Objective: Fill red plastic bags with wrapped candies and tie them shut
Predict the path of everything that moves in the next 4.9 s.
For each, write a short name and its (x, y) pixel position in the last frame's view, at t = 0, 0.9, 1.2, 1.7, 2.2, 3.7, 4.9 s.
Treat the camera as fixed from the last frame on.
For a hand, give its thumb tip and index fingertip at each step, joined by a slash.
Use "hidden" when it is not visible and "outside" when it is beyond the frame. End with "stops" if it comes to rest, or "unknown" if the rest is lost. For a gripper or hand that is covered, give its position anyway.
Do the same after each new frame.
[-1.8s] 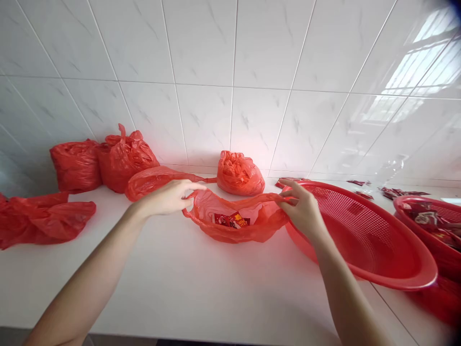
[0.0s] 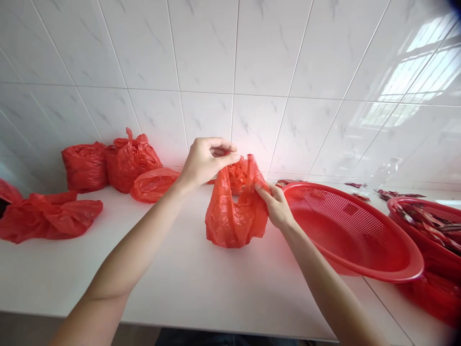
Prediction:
red plastic bag with candies: (235, 211) (244, 210) (241, 210) (244, 209) (242, 209) (242, 228) (240, 227)
left hand: (240, 158)/(237, 153) (224, 189)/(223, 181) (218, 181)/(219, 181) (215, 181)/(216, 183) (214, 169)/(212, 171) (249, 184)/(244, 198) (221, 191)/(226, 188)
right hand: (257, 184)/(250, 189) (275, 184)/(271, 183) (279, 185)/(276, 185) (277, 186)/(275, 183) (278, 179)/(272, 180) (252, 197)/(247, 193) (265, 210)/(261, 210)

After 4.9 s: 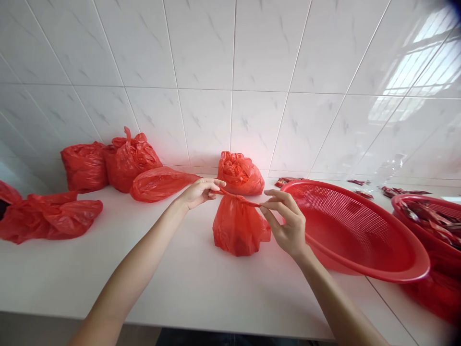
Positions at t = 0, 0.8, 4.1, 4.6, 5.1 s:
red plastic bag with candies: (239, 227) (235, 214) hidden hidden hidden
thin red plastic bag: hidden hidden hidden (231, 158) (244, 184)
left hand: (220, 190)/(225, 186) (236, 175)/(235, 171) unknown
right hand: (265, 209)/(260, 210) (258, 180)/(258, 190) (242, 256)/(238, 258) (246, 240)/(242, 234) (262, 223)/(258, 212)

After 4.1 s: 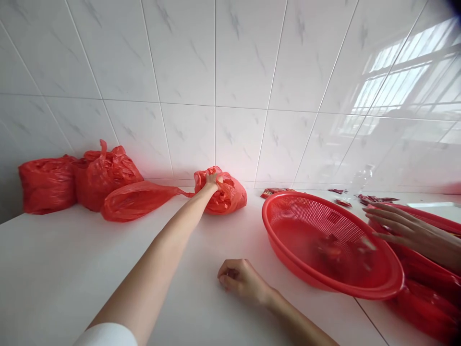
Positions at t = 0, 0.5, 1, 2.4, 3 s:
thin red plastic bag: hidden (215, 172) (225, 201) (220, 247) (214, 246)
right hand: (225, 281)/(220, 283) (229, 261)/(225, 254) (243, 243)/(240, 230) (237, 259)/(229, 272) (247, 263)/(235, 269)

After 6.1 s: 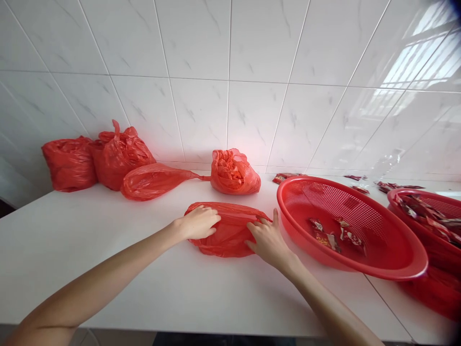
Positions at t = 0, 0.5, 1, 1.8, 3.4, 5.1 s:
thin red plastic bag: (229, 230) (229, 231) (226, 233) (231, 231) (232, 231) (239, 228)
left hand: (213, 231)/(214, 229) (200, 233)/(198, 237) (212, 237)/(211, 235) (213, 241)/(208, 230) (218, 243)/(221, 221) (221, 227)/(224, 225)
right hand: (249, 239)/(252, 237) (250, 239)/(257, 234) (242, 246)/(243, 225) (246, 240)/(256, 232) (255, 244)/(247, 222) unknown

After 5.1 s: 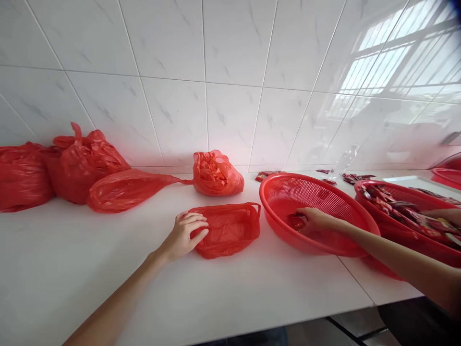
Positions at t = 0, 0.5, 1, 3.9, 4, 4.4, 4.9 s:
thin red plastic bag: (225, 230) (224, 230) (222, 233) (221, 221) (221, 221) (216, 222) (218, 224)
bunch of wrapped candies: hidden (297, 196) (226, 216) (223, 218) (223, 218) (223, 218) (222, 221)
small orange-red wrapped candy: hidden hidden hidden (280, 204) (260, 204) (227, 214) hidden
left hand: (207, 231)/(209, 229) (206, 231)/(209, 227) (204, 231)/(208, 227) (226, 254)/(238, 248) (223, 249)/(233, 236) (220, 244)/(226, 244) (210, 223)/(221, 220)

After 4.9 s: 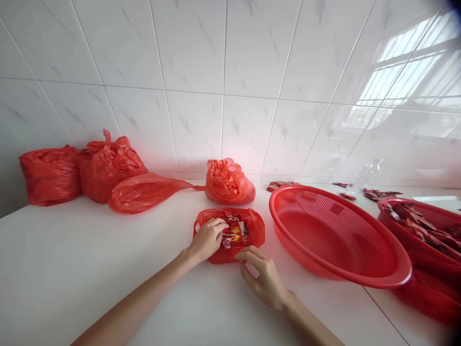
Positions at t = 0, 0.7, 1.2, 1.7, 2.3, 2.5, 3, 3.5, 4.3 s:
thin red plastic bag: (230, 234) (229, 235) (231, 235) (231, 233) (231, 233) (231, 233) (225, 234) (224, 218) (233, 211)
left hand: (221, 232)/(232, 230) (220, 221)/(227, 221) (222, 230)/(228, 220) (228, 243)/(231, 233) (219, 232)/(218, 240) (216, 234)/(220, 226) (204, 231)/(202, 223) (200, 181)/(199, 175) (240, 154)/(239, 151)
right hand: (245, 266)/(235, 264) (242, 271)/(230, 268) (243, 262)/(231, 248) (232, 238)/(228, 240) (234, 238)/(231, 235) (234, 242)/(228, 239) (247, 233)/(238, 222) (260, 194)/(252, 183) (237, 182)/(237, 173)

